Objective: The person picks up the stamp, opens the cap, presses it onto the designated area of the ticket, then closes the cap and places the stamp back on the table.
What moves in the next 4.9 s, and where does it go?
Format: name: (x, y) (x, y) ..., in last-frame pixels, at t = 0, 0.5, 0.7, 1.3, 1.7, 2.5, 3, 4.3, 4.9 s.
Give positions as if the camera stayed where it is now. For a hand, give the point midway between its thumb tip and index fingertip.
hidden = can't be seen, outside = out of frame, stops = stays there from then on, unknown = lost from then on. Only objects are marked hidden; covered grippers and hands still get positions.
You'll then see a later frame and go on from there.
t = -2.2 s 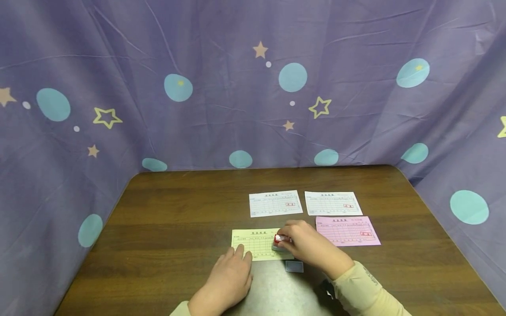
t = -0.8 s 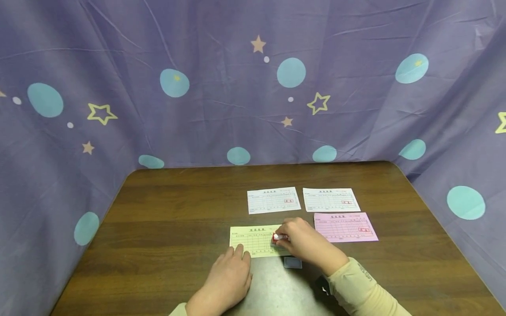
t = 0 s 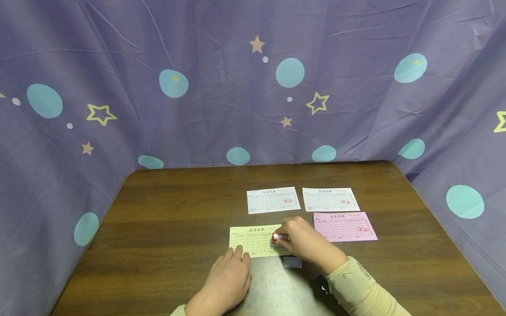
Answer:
red and grey stamp: (277, 240) (276, 240) (277, 240) (284, 233) (297, 234) (314, 237) (318, 239) stops
yellow paper ticket: (260, 241) (260, 241) (260, 241) (260, 241) (260, 241) (272, 235) (277, 233) (281, 229) (280, 230)
left hand: (242, 266) (242, 266) (241, 267) (242, 267) (244, 266) (253, 260) (258, 258) (262, 255) (261, 255)
right hand: (270, 239) (270, 240) (269, 241) (279, 231) (294, 232) (310, 238) (313, 239) stops

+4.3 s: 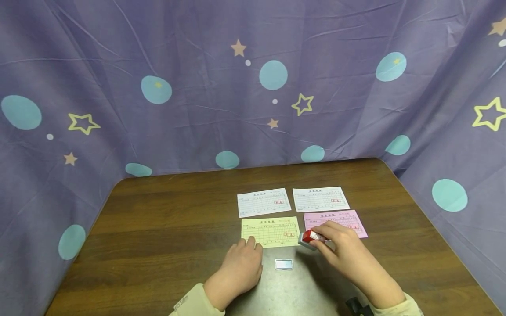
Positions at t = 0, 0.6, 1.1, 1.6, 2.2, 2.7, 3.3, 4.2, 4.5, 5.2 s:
red and grey stamp: (308, 239) (308, 239) (308, 240) (306, 244) (305, 250) (304, 250) (305, 250) (304, 250) (303, 250) (299, 248)
left hand: (253, 258) (252, 259) (257, 259) (265, 269) (268, 270) (272, 269) (271, 267) (268, 268) (271, 267) (274, 256)
right hand: (305, 240) (304, 239) (304, 239) (302, 243) (301, 250) (300, 250) (300, 249) (300, 249) (299, 250) (295, 248)

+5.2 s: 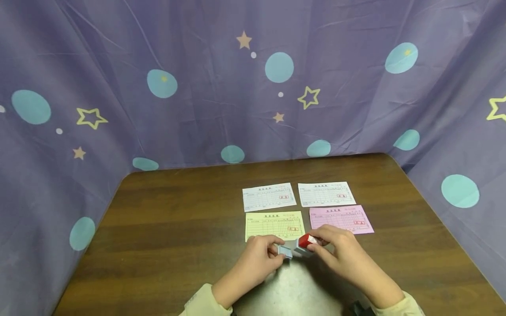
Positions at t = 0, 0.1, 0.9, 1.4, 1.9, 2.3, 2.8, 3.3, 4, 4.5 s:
red and grey stamp: (304, 243) (302, 244) (301, 245) (299, 246) (298, 247) stops
right hand: (300, 243) (300, 242) (298, 240) (297, 244) (295, 246) (295, 246) (294, 246) (293, 247) stops

